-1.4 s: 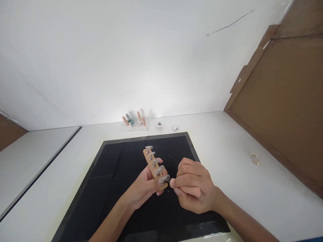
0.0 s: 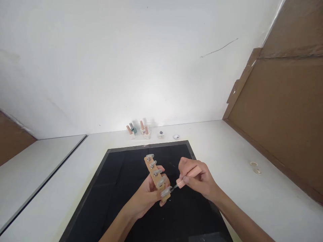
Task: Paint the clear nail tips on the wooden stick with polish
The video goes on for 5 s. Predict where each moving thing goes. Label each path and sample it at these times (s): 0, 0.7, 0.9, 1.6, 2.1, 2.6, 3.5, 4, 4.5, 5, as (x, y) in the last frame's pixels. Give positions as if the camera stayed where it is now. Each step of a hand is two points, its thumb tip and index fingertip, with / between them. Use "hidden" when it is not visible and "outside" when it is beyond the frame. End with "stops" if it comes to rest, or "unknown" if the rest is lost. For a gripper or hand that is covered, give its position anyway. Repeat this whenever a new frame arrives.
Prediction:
wooden stick with clear nail tips: (157, 177) (158, 182) (158, 183) (175, 207) (169, 225) (174, 224) (186, 210) (185, 207) (184, 203) (183, 200)
peach nail polish brush cap: (188, 177) (190, 181) (204, 159) (208, 169) (209, 169) (210, 169) (207, 171) (210, 168) (210, 169) (209, 175)
left hand: (168, 191)/(165, 170) (168, 195)/(166, 172) (170, 197)/(166, 173) (190, 210)/(175, 189) (185, 225)/(173, 207) (188, 227)/(179, 208) (199, 211)/(190, 199) unknown
right hand: (181, 175)/(185, 188) (184, 180)/(193, 194) (198, 157)/(202, 170) (204, 165)/(205, 168) (207, 166)/(208, 168) (207, 167)/(209, 168) (204, 169)/(205, 172) (207, 164)/(208, 170) (208, 163)/(208, 171) (206, 177)/(206, 180)

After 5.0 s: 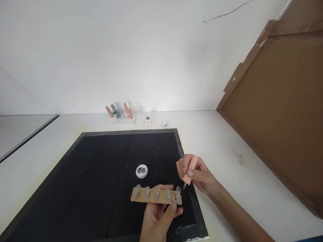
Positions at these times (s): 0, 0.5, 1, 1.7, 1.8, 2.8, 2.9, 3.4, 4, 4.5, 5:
wooden stick with clear nail tips: (156, 196) (157, 197) (158, 198) (159, 199) (159, 198) (154, 199) (154, 200) (156, 201) (155, 202) (157, 205) (157, 206)
peach nail polish brush cap: (190, 169) (188, 176) (186, 179) (187, 175) (187, 175) (187, 176) (187, 175) (186, 173) (189, 168) (185, 182) (184, 180)
right hand: (186, 171)/(186, 174) (183, 183)/(183, 179) (180, 189)/(183, 184) (181, 183)/(184, 182) (181, 183)/(184, 182) (179, 182)/(189, 181) (178, 182)/(187, 181) (176, 178)/(190, 177) (179, 167)/(192, 172) (174, 188)/(185, 193) (172, 185)/(187, 190)

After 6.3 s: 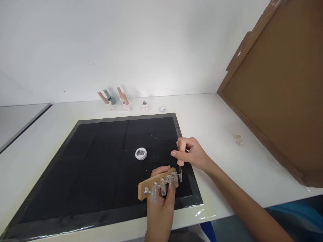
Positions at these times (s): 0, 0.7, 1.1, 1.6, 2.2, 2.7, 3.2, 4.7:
peach nail polish brush cap: (182, 153) (183, 150) (184, 150) (186, 146) (183, 157) (184, 154) stops
right hand: (170, 153)/(187, 159) (172, 149)/(189, 155) (173, 148)/(189, 155) (176, 142)/(190, 153) (172, 157)/(189, 162) (173, 151)/(190, 159) stops

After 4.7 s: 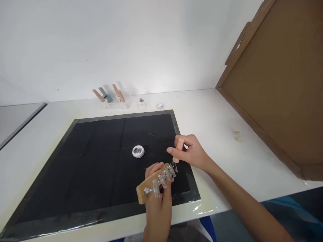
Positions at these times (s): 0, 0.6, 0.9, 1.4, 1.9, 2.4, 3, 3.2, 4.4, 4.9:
wooden stick with clear nail tips: (155, 182) (154, 182) (154, 183) (153, 183) (150, 182) (148, 170) (147, 170) (146, 171) (146, 174) (146, 174)
peach nail polish brush cap: (178, 151) (179, 154) (180, 149) (181, 152) (180, 150) (189, 131) (179, 160) (177, 161) (181, 154) (181, 154)
left hand: (168, 174)/(165, 165) (168, 174)/(164, 165) (168, 174)/(164, 165) (169, 173)/(162, 165) (169, 172)/(160, 164) (165, 170)/(158, 160) (158, 171)/(157, 159) (156, 172)/(156, 160) (154, 176)/(157, 162) (154, 177)/(157, 162)
right hand: (168, 149)/(184, 157) (167, 153)/(185, 159) (169, 147)/(186, 156) (170, 150)/(187, 157) (170, 147)/(185, 155) (186, 127)/(186, 133) (175, 165)/(172, 162) (173, 166)/(170, 163) (176, 158)/(176, 158) (177, 155)/(176, 156)

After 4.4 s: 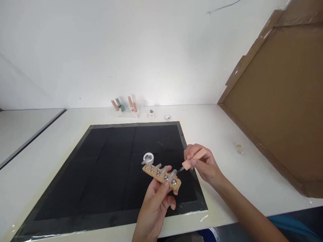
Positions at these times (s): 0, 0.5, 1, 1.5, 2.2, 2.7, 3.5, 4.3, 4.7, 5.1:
wooden stick with clear nail tips: (161, 176) (162, 176) (162, 177) (161, 176) (162, 176) (162, 177) (162, 177) (155, 176) (165, 178) (141, 178)
peach nail polish brush cap: (194, 159) (194, 159) (195, 158) (192, 159) (190, 158) (194, 155) (190, 159) (195, 151) (194, 144) (176, 150)
left hand: (170, 177)/(169, 167) (170, 178)/(169, 167) (171, 177)/(171, 167) (171, 177)/(171, 167) (170, 177)/(170, 166) (170, 179)/(170, 168) (171, 177)/(170, 167) (169, 174)/(163, 164) (179, 179)/(175, 170) (155, 172)/(151, 168)
right hand: (190, 161)/(189, 162) (191, 159)/(190, 160) (191, 159)/(190, 160) (190, 161)/(189, 162) (187, 159)/(187, 161) (191, 154)/(190, 158) (187, 158)/(188, 163) (194, 149)/(191, 153) (192, 144)/(190, 148) (173, 151)/(169, 150)

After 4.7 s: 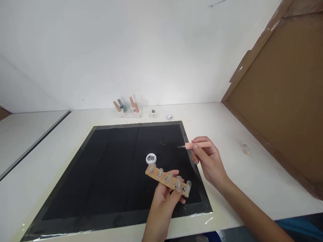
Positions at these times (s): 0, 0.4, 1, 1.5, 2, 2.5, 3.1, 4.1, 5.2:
wooden stick with clear nail tips: (168, 180) (144, 180) (146, 177) (149, 176) (149, 176) (150, 176) (155, 178) (167, 177) (167, 177)
peach nail polish brush cap: (197, 145) (179, 151) (155, 154) (155, 155) (155, 155) (159, 151) (195, 146) (197, 166) (196, 165)
left hand: (182, 181)/(178, 172) (158, 174)/(154, 169) (155, 174)/(154, 170) (159, 173)/(157, 169) (159, 173)/(157, 169) (160, 173)/(157, 169) (168, 176)/(166, 173) (185, 178)/(179, 173) (186, 177)/(179, 173)
right hand: (195, 145)/(193, 149) (175, 152)/(171, 151) (151, 154)/(149, 156) (151, 157)/(149, 158) (151, 157)/(148, 158) (156, 148)/(155, 153) (198, 139)/(193, 148) (189, 158)/(196, 175) (188, 158)/(199, 175)

